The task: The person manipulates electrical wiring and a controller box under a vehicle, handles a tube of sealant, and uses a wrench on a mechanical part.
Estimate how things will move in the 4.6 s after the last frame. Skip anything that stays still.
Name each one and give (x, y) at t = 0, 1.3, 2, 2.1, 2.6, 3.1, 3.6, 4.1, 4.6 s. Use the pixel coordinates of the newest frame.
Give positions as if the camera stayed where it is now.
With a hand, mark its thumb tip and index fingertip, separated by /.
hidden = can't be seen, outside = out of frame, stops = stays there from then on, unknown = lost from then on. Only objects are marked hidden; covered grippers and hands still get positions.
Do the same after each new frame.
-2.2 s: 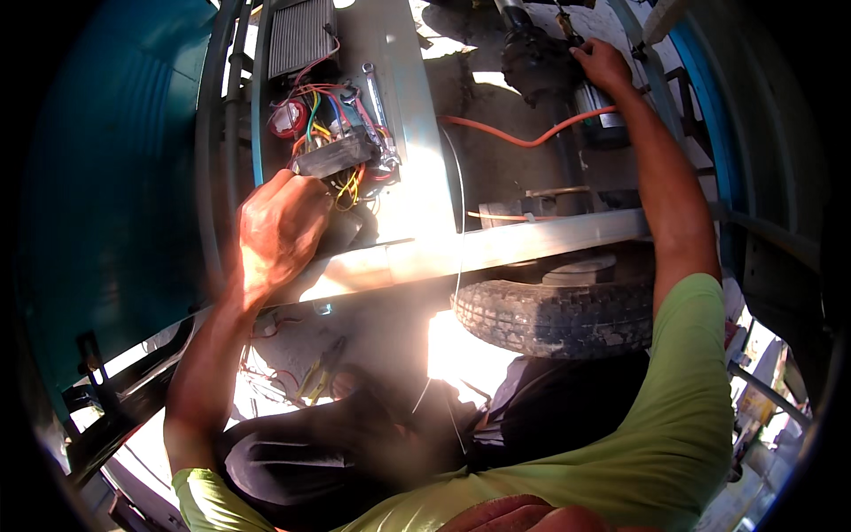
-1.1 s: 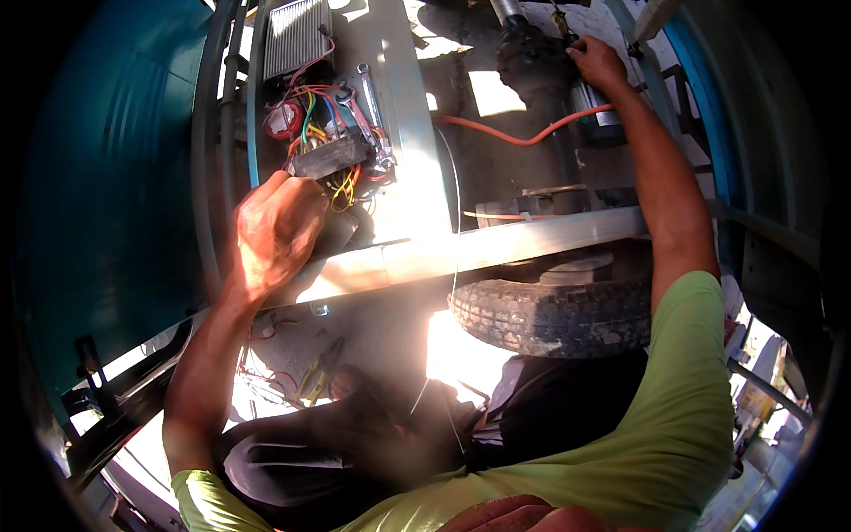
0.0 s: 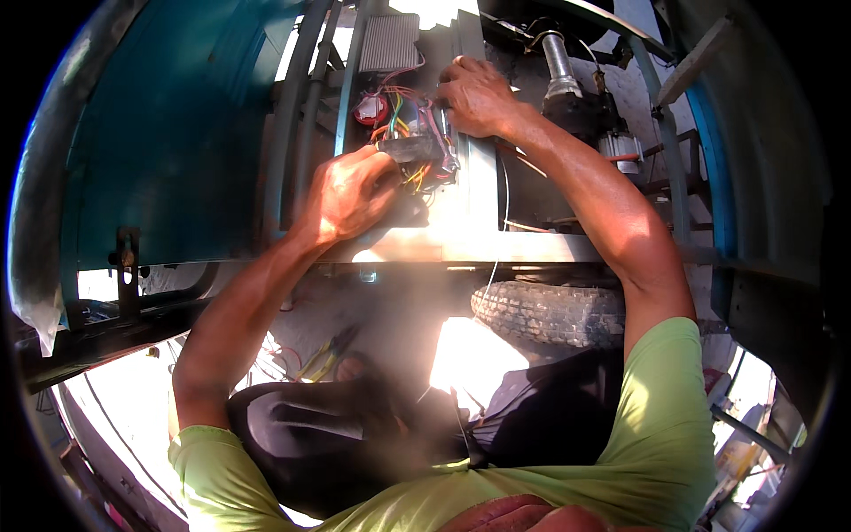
slim metal wrench: (443, 122) (568, 110) (458, 97) (448, 101) (438, 98) hidden hidden hidden hidden
right hand: (454, 109)/(447, 100) (583, 115)/(582, 114) (464, 105)/(458, 92) (463, 121)/(459, 106) (448, 133)/(450, 118) (432, 117)/(444, 113) (428, 115)/(437, 102) (438, 120)/(443, 116) (434, 108)/(448, 102)

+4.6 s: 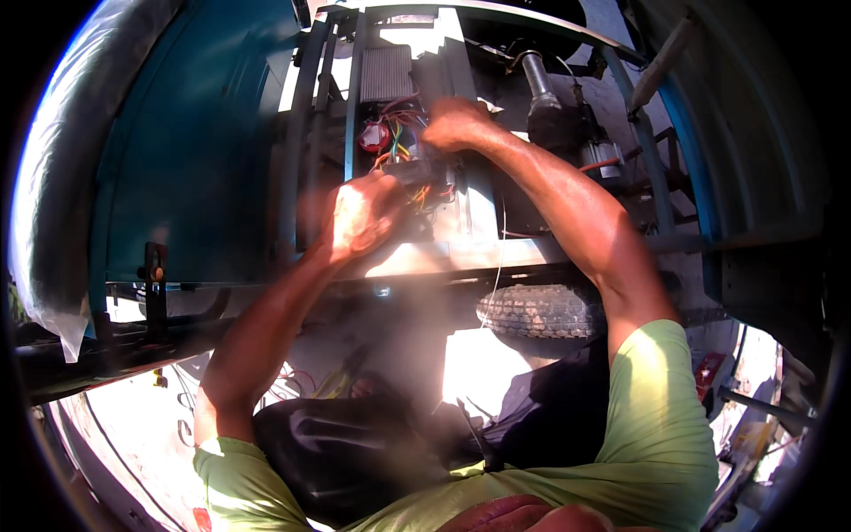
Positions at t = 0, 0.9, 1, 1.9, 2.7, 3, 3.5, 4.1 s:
silver combination wrench: (432, 122) (583, 108) (575, 119) (606, 138) (590, 131) (587, 130) (606, 133) (605, 133)
right hand: (426, 135)/(438, 128) (597, 103)/(577, 98) (591, 115)/(575, 107) (607, 134)/(606, 130) (589, 132)/(589, 135) (577, 138)/(580, 148) (609, 134)/(607, 129) (611, 133)/(605, 129)

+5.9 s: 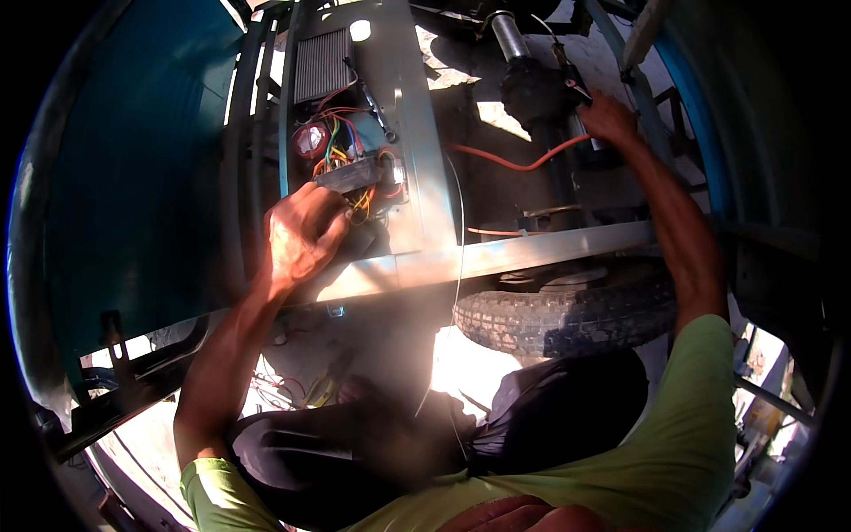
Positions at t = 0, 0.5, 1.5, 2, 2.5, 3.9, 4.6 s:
right hand: (585, 107)/(593, 95) (585, 112)/(595, 101) (570, 108)/(587, 98) (604, 93)/(608, 95) (610, 94)/(608, 94) (605, 85)/(606, 85) (599, 93)/(601, 91)

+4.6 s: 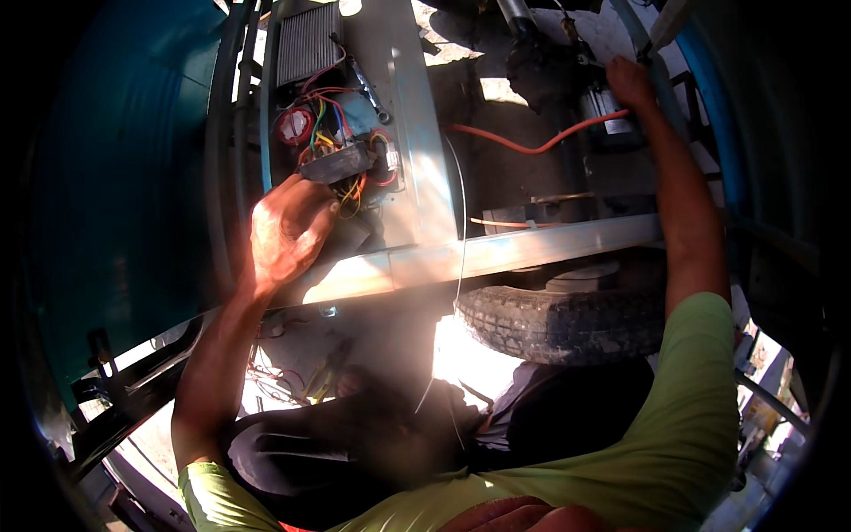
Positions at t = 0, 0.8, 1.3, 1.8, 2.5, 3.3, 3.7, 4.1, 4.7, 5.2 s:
right hand: (613, 73)/(614, 72) (608, 68)/(615, 68) (603, 73)/(620, 76) (602, 78)/(620, 72) (599, 78)/(622, 74) (602, 85)/(621, 77) (603, 86)/(621, 80) (603, 87)/(619, 78) (611, 91)/(621, 86) (609, 91)/(618, 85)

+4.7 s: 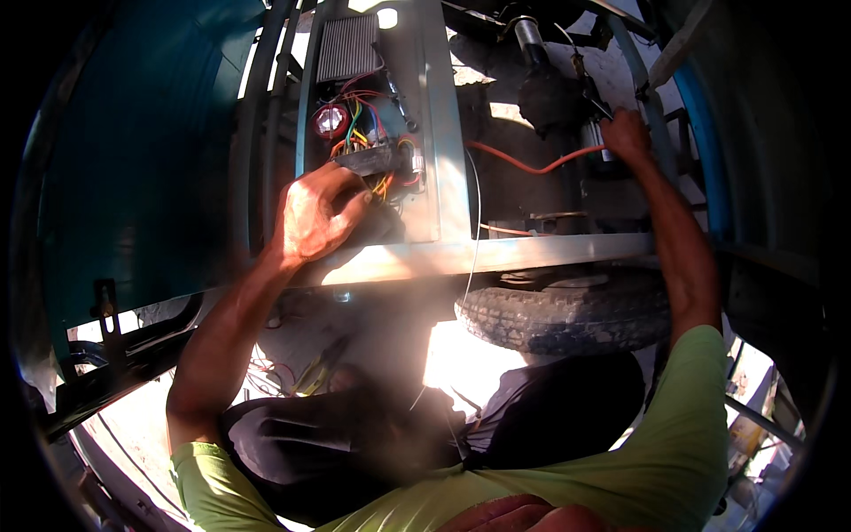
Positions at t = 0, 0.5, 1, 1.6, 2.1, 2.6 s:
silver combination wrench: (605, 112) (602, 111) (600, 113) (621, 105) (576, 97) (502, 147)
left hand: (362, 197)/(357, 187) (363, 197)/(356, 188) (364, 200)/(357, 189) (357, 196)/(354, 188) (362, 194)/(360, 182) (355, 181)/(353, 172)
right hand: (608, 121)/(617, 118) (606, 122)/(615, 116) (605, 124)/(613, 119) (624, 115)/(628, 113) (578, 112)/(584, 112) (510, 168)/(525, 171)

